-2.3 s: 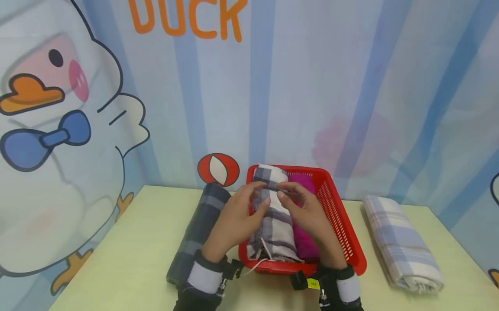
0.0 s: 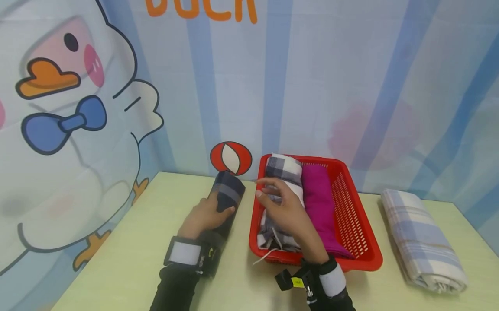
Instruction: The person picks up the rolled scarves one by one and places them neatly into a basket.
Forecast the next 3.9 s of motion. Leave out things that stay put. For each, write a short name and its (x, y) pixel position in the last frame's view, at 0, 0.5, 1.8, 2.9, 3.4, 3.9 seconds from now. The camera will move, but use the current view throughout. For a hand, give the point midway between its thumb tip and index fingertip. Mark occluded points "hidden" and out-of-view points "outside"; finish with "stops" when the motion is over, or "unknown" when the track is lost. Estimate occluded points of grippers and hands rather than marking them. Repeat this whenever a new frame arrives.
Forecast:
rolled navy scarf with grey stripes: (216, 221) (216, 222) (216, 222) (216, 222) (218, 219) (220, 212)
left hand: (225, 198) (219, 202) (215, 206) (217, 208) (217, 200) (219, 194)

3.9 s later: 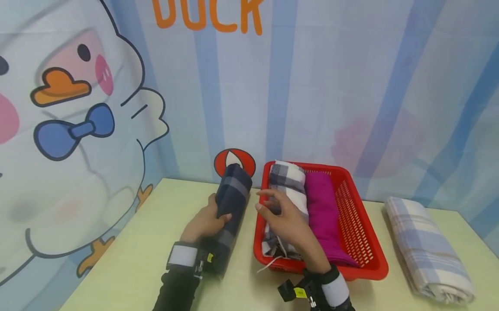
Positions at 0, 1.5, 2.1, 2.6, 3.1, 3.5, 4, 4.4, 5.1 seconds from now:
rolled navy scarf with grey stripes: (225, 218) (237, 200) (242, 197) (248, 194) (255, 194) (261, 194) (270, 193) (275, 193) (284, 194)
left hand: (223, 200) (234, 185) (239, 182) (244, 180) (253, 181) (258, 180) (266, 183) (269, 186) (277, 191)
right hand: (256, 197) (254, 194) (255, 190) (257, 188) (262, 184) (267, 183) (277, 181) (282, 180) (291, 179)

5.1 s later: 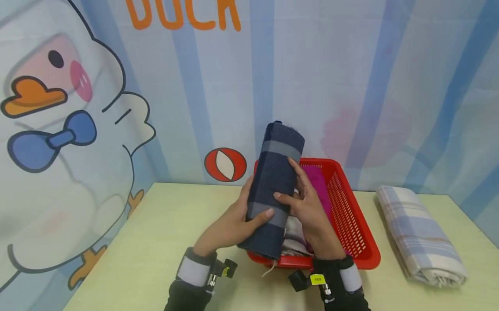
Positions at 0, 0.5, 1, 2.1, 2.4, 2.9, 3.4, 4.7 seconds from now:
rolled navy scarf with grey stripes: (273, 190) (275, 192) (279, 194) (279, 201) stops
left hand: (265, 188) (268, 189) (273, 191) (272, 194) (272, 194) (270, 196) (271, 201) (280, 216)
right hand: (279, 175) (282, 176) (285, 177) (285, 180) (285, 181) (282, 183) (281, 186) (281, 188)

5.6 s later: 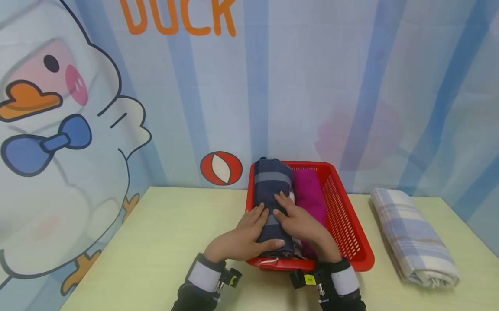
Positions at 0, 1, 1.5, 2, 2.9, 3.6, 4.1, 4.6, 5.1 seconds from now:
left hand: (273, 220) (278, 219) (278, 213) (282, 209) (289, 208) (293, 206) (296, 206) (299, 208) (302, 209)
right hand: (273, 200) (277, 202) (278, 199) (284, 195) (286, 195) (288, 193) (296, 193) (303, 192) (308, 191)

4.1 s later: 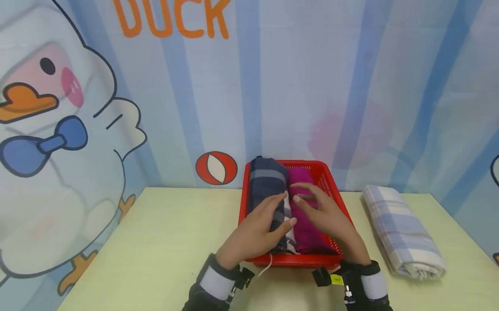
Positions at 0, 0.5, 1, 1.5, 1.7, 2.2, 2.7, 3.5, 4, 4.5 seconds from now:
left hand: (288, 204) (291, 205) (294, 206) (298, 207) (301, 207) (305, 210) (307, 210) (315, 211) (324, 209) (327, 211)
right hand: (289, 190) (296, 190) (301, 189) (301, 189) (303, 189) (307, 188) (311, 188) (322, 187) (325, 189) (330, 189)

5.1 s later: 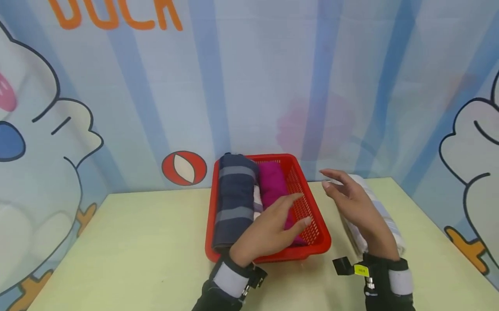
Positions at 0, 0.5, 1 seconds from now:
left hand: (301, 203) (305, 204) (315, 204)
right hand: (316, 176) (324, 175) (330, 174)

